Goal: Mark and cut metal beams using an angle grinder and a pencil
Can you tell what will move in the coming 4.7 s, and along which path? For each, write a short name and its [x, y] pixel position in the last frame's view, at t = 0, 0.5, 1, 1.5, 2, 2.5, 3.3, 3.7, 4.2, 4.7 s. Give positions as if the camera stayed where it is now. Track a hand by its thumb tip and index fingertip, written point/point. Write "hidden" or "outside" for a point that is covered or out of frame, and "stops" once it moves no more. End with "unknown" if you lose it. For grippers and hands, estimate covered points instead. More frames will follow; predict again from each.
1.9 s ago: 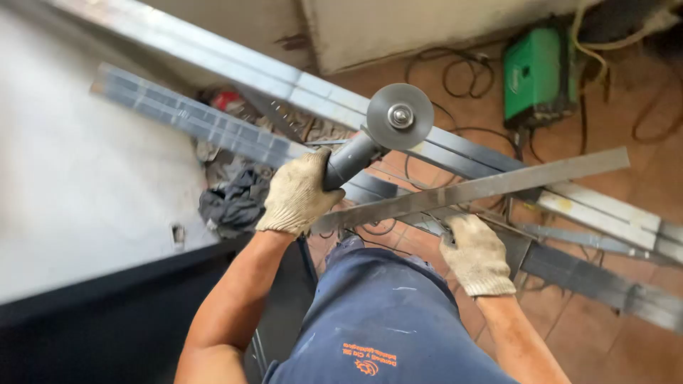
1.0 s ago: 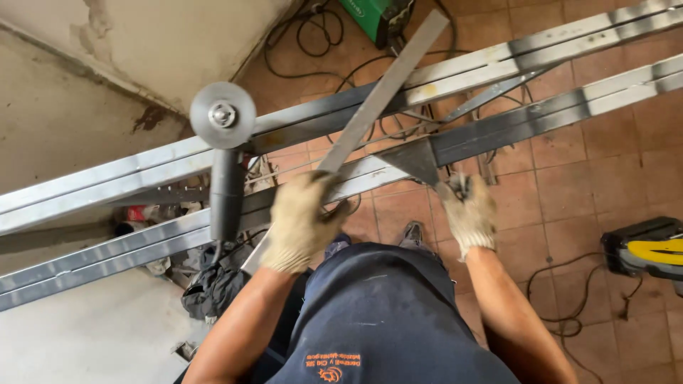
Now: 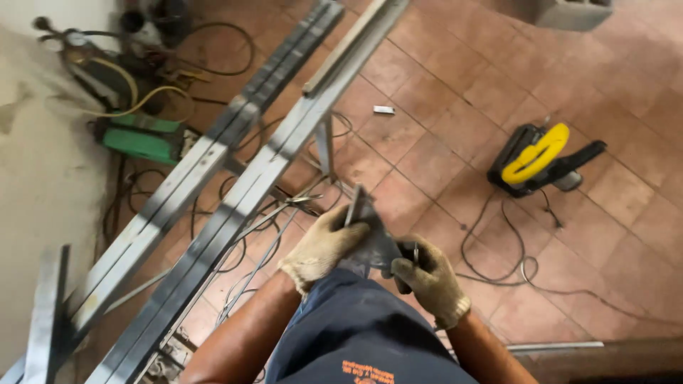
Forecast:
triangular metal square: [369, 235] [469, 97] outside outside outside outside outside stops
red-capped marking pencil: [415, 254] [513, 112] outside outside outside outside outside outside stops
short steel angle bar: [348, 45] [376, 18] [365, 52] [365, 59] outside [374, 38] [366, 43] stops
left hand: [373, 229]/[374, 216] [416, 6]/outside outside [405, 10]/outside outside outside outside outside outside outside
right hand: [391, 260]/[387, 243] [491, 116]/[483, 122] outside outside outside outside outside outside outside outside

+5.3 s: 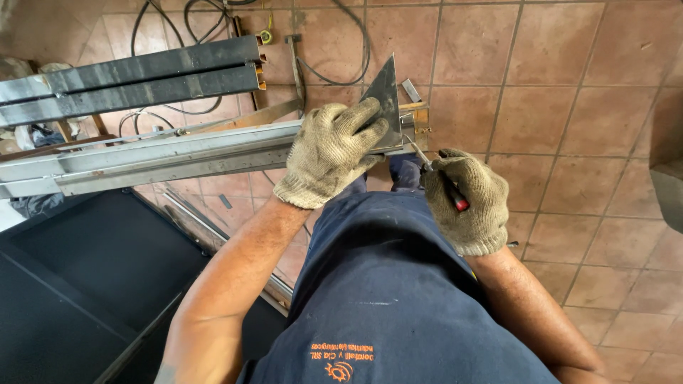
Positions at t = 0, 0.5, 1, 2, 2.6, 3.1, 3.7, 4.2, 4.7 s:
triangular metal square: [384, 109] [385, 107] [384, 107] [384, 109] [385, 106] [384, 103] [384, 108] [385, 110] [314, 147]
red-capped marking pencil: [438, 174] [434, 158] [434, 157] [433, 183] [435, 157] [439, 168] [425, 163] [467, 203] [493, 179]
left hand: [375, 152]/[383, 125] [376, 148]/[376, 129] [373, 151]/[377, 128] [373, 150]/[377, 131] [377, 147]/[377, 128] [383, 154]/[381, 132] [378, 150]/[380, 127] [368, 156]/[381, 130] [300, 190]/[286, 158]
right hand: [432, 164]/[437, 158] [421, 158]/[435, 145] [421, 146]/[431, 143] [426, 178]/[427, 177] [433, 152]/[432, 149] [435, 157]/[435, 146] [404, 172]/[411, 160] [430, 192]/[430, 179] [480, 179]/[479, 161]

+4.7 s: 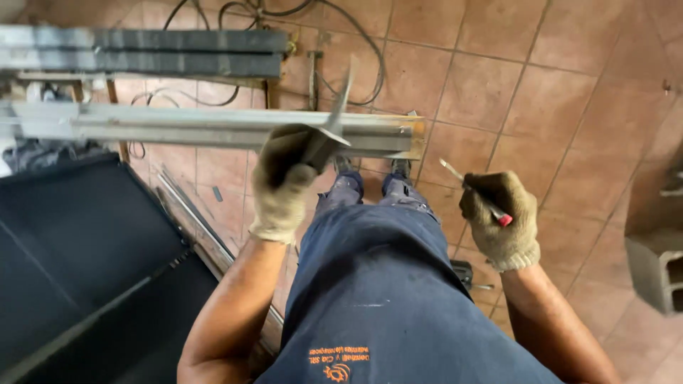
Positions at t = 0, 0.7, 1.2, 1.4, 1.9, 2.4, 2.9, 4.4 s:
triangular metal square: [329, 128] [156, 196] [97, 136] [90, 124] [100, 116] [84, 117] [88, 117] [99, 114]
red-capped marking pencil: [476, 193] [170, 166] [118, 147] [114, 137] [112, 124] [93, 126] [96, 125] [35, 153]
left hand: [310, 160]/[302, 135] [169, 225]/[176, 208] [96, 155]/[131, 152] [87, 152]/[118, 166] [78, 146]/[73, 134] [85, 144]/[83, 140] [86, 143]/[80, 141] [47, 150]/[30, 135]
right hand: [465, 191]/[466, 176] [148, 170]/[154, 157] [131, 177]/[110, 151] [123, 160]/[105, 148] [118, 144]/[104, 137] [95, 139]/[93, 144] [100, 140]/[96, 143] [111, 141]/[101, 133]

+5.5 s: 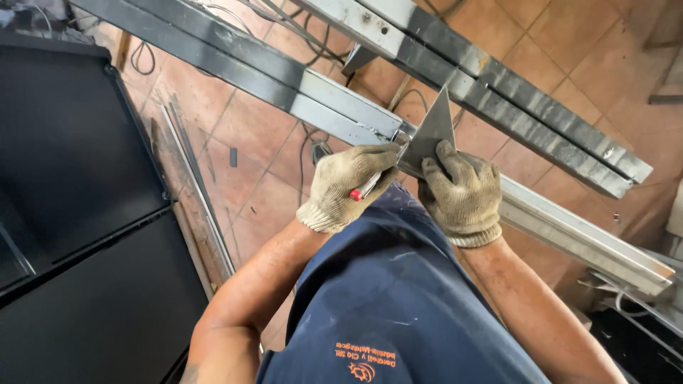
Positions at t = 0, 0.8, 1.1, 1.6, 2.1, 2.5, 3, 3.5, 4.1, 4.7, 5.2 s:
triangular metal square: [432, 137] [461, 138] [414, 81] [288, 24] [285, 37] outside [269, 16] stops
red-capped marking pencil: [376, 176] [304, 176] [280, 126] outside outside outside outside outside outside outside hidden
short steel angle bar: [530, 213] [530, 213] [530, 213] [530, 213] [530, 213] [530, 213] [530, 213] [530, 213] [530, 213] [530, 213] [521, 200]
left hand: [403, 173]/[402, 157] [343, 182]/[345, 181] [283, 145]/[288, 124] [137, 4]/outside outside outside outside outside outside outside [553, 256]/[590, 242]
right hand: [419, 174]/[428, 164] [465, 195]/[469, 189] [423, 152]/[432, 142] [264, 68]/[265, 58] [262, 95]/[275, 65] [225, 46]/[240, 24] outside outside outside outside outside

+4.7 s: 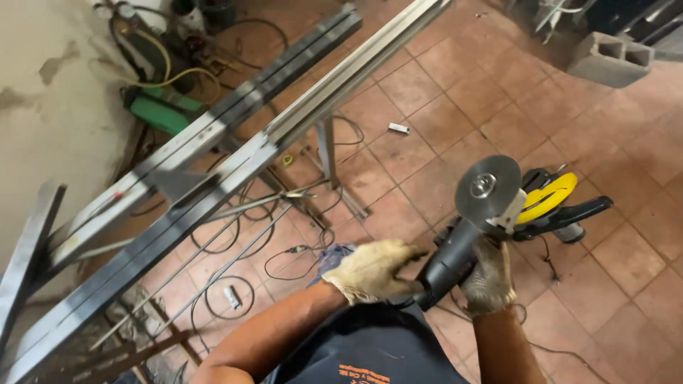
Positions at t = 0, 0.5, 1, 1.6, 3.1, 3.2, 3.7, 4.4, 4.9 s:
angle grinder: [467, 233] [532, 105] [543, 53] outside outside outside outside outside outside
short steel angle bar: [357, 69] [354, 81] [394, 47] [400, 43] [398, 43] stops
left hand: [421, 290]/[427, 250] [394, 51]/[385, 28] outside outside outside stops
right hand: [464, 226]/[462, 217] [509, 110]/[538, 91] [543, 42]/[556, 35] outside outside outside outside outside outside

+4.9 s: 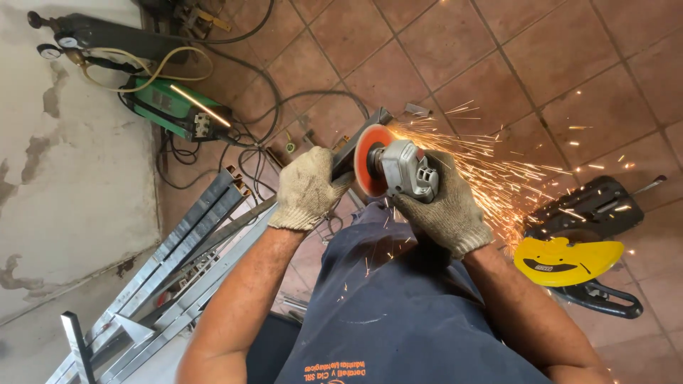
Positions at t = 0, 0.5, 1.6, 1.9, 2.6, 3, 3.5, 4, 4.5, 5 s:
angle grinder: [404, 177] [402, 175] [412, 181] [407, 179] [400, 174] [410, 178] [419, 162] [467, 183] [419, 182] [409, 176]
short steel angle bar: [301, 186] [301, 185] [301, 186] [300, 185] [299, 185] [299, 185] [300, 188] [316, 176] [325, 167] [325, 175]
left hand: [351, 175]/[329, 171] [354, 174]/[329, 167] [350, 174]/[330, 166] [351, 173]/[331, 167] [348, 180]/[329, 168] [352, 171]/[332, 167] [352, 173]/[332, 171] [353, 170]/[342, 145] [352, 167]/[349, 128] [345, 174]/[339, 139]
right hand: [393, 198]/[422, 159] [391, 194]/[420, 157] [404, 203]/[431, 166] [397, 196]/[426, 158] [388, 195]/[420, 157] [398, 197]/[432, 162] [405, 178]/[436, 141] [456, 158]/[454, 142] [420, 146]/[411, 170] [415, 134]/[396, 160]

